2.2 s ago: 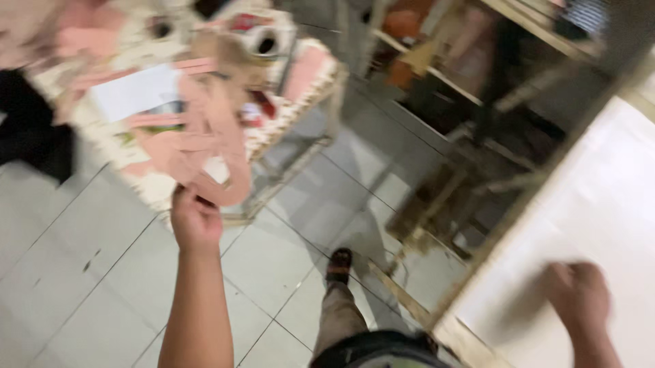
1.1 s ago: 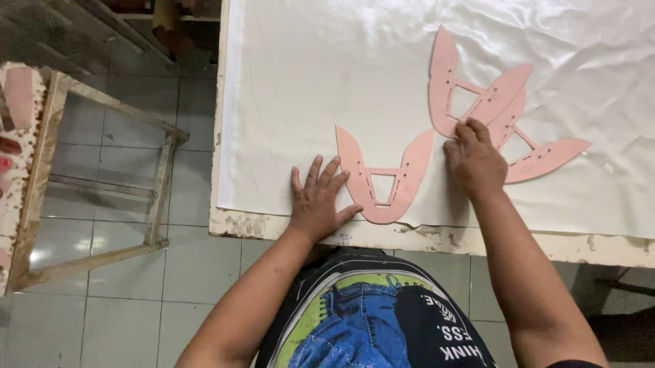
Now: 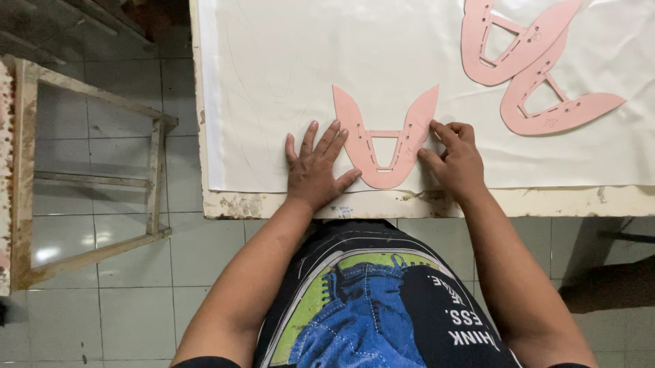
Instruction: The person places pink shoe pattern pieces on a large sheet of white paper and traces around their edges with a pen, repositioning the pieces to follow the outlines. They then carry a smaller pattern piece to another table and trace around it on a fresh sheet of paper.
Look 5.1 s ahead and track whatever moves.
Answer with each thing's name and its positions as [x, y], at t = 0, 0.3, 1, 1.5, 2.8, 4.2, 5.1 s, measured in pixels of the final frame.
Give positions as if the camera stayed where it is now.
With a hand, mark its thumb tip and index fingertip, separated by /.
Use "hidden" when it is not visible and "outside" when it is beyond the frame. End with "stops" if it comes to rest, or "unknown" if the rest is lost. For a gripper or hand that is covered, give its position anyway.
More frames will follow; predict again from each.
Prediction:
thin small pen: hidden hidden hidden hidden [437, 135] [433, 134] [424, 127]
left hand: [360, 174]/[344, 132] [361, 174]/[345, 131] [359, 174]/[344, 135] [357, 172]/[344, 134] [358, 172]/[342, 132] [358, 179]/[340, 131] [346, 173]/[342, 135]
right hand: [421, 154]/[433, 124] [422, 154]/[435, 124] [421, 157]/[433, 126] [421, 157]/[433, 128] [420, 156]/[433, 126] [417, 155]/[430, 126] [412, 139]/[421, 120]

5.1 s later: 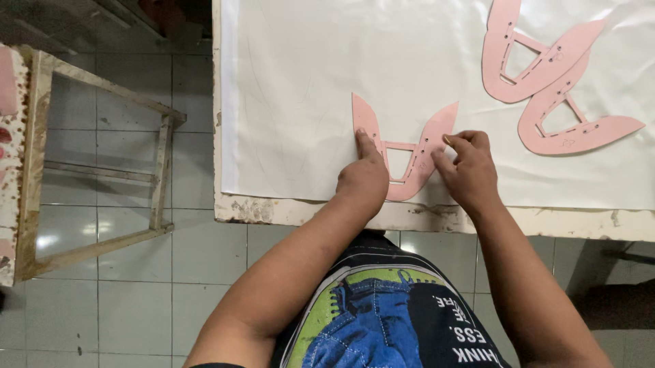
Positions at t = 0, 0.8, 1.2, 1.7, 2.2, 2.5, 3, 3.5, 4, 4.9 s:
thin small pen: [446, 143] hidden hidden hidden [394, 141] [395, 141] [399, 165] [416, 156] [435, 141] [467, 102]
left hand: [364, 184]/[363, 146] [381, 174]/[374, 142] [384, 170]/[376, 144] [375, 172]/[375, 146] [375, 169]/[371, 146] [372, 178]/[373, 146] [376, 185]/[379, 147] [372, 181]/[378, 147] [378, 175]/[400, 145] [374, 175]/[400, 146]
right hand: [434, 154]/[443, 136] [359, 136]/[360, 137] [362, 90]/[361, 92] [375, 99]/[373, 99] [397, 143]/[397, 141] [398, 144]/[398, 142] [403, 170]/[403, 165] [419, 159]/[419, 157] [435, 142]/[439, 139] [469, 100]/[473, 100]

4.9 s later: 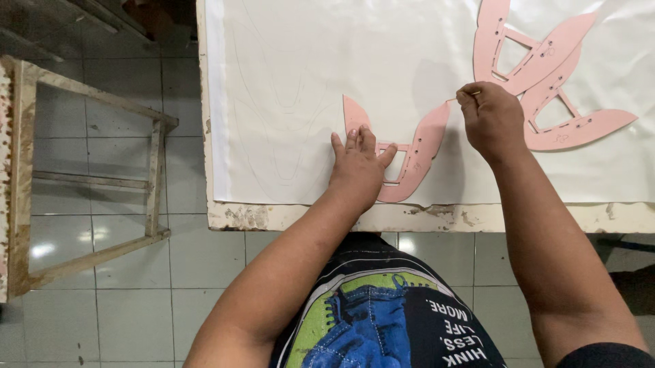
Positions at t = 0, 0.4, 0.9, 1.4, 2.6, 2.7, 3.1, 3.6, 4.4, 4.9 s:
thin small pen: [458, 97] [458, 107] [437, 159] [408, 202] [390, 156] [388, 151] hidden hidden [387, 152] [389, 166]
left hand: [368, 174]/[393, 144] [369, 172]/[392, 143] [369, 172]/[392, 143] [373, 170]/[390, 144] [360, 162]/[366, 143] [368, 164]/[368, 139] [380, 175]/[383, 150] [381, 172]/[385, 144] [366, 182]/[361, 150] [373, 189]/[367, 150]
right hand: [461, 95]/[464, 95] [460, 105]/[465, 104] [439, 167]/[439, 164] [411, 210]/[411, 203] [373, 174]/[373, 168] [388, 159]/[391, 153] [358, 155]/[356, 152] [351, 124]/[350, 124] [392, 162]/[392, 155] [393, 170]/[394, 167]

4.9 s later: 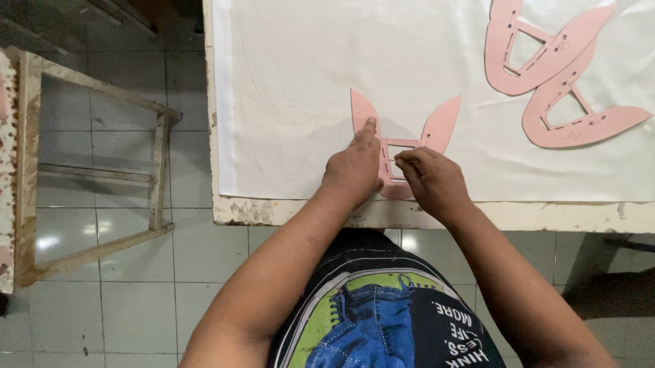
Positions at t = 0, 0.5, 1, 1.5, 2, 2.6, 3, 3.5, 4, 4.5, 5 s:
thin small pen: [395, 160] [401, 175] [416, 174] [421, 170] [432, 154] [445, 145] [442, 145] [443, 134] [393, 135] [396, 135] [393, 145]
right hand: [399, 165]/[400, 162] [406, 178]/[407, 174] [419, 179]/[422, 175] [423, 174]/[426, 171] [431, 156]/[435, 155] [447, 143]/[449, 141] [444, 144]/[449, 143] [443, 134]/[448, 132] [397, 136]/[399, 130] [400, 136]/[400, 132] [397, 150]/[396, 145]

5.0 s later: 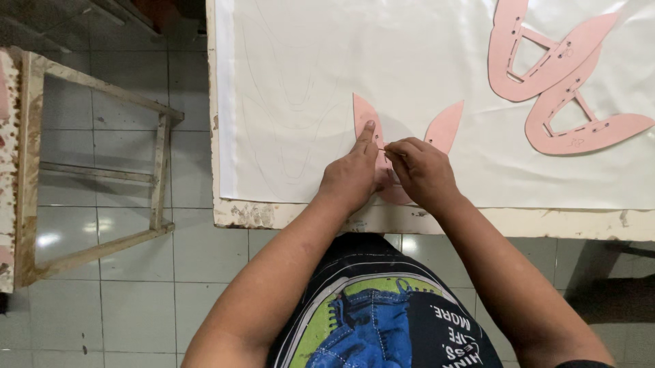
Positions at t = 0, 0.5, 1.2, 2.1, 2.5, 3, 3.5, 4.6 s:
pink U-shaped shoe pattern marked 39: [385, 149] [385, 149] [385, 149] [439, 179] [418, 201] [438, 82] [432, 33] [435, 20]
thin small pen: [386, 149] [399, 150] [409, 182] [413, 189] [414, 193] [482, 115] [468, 77] hidden
left hand: [379, 183]/[370, 153] [380, 189]/[370, 152] [380, 187]/[369, 151] [400, 223]/[381, 147] [368, 226]/[356, 192] [375, 160]/[367, 137] [371, 105]/[362, 64] [367, 99]/[359, 63]
right hand: [390, 154]/[389, 150] [402, 153]/[405, 150] [415, 181]/[418, 179] [415, 185]/[400, 178] [413, 197]/[408, 194] [461, 122]/[456, 121] [450, 83]/[464, 70] [452, 84]/[463, 56]

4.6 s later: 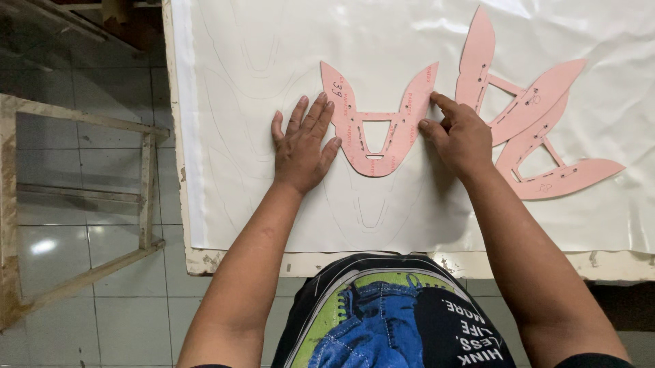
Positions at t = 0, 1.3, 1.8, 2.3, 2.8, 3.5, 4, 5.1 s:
pink U-shaped shoe pattern marked 39: [377, 117] [378, 117] [379, 116] [379, 117] [380, 117] [381, 117] [381, 117] [399, 150]
left hand: [338, 141]/[329, 105] [345, 145]/[330, 105] [344, 145]/[332, 104] [354, 157]/[341, 111] [355, 158]/[342, 112] [357, 159]/[341, 112] [359, 164]/[343, 110] [360, 170]/[357, 148]
right hand: [422, 126]/[434, 96] [424, 124]/[435, 93] [423, 125]/[435, 95] [425, 125]/[435, 96] [425, 124]/[436, 95] [427, 123]/[437, 93] [427, 123]/[438, 93] [333, 105]/[333, 108]

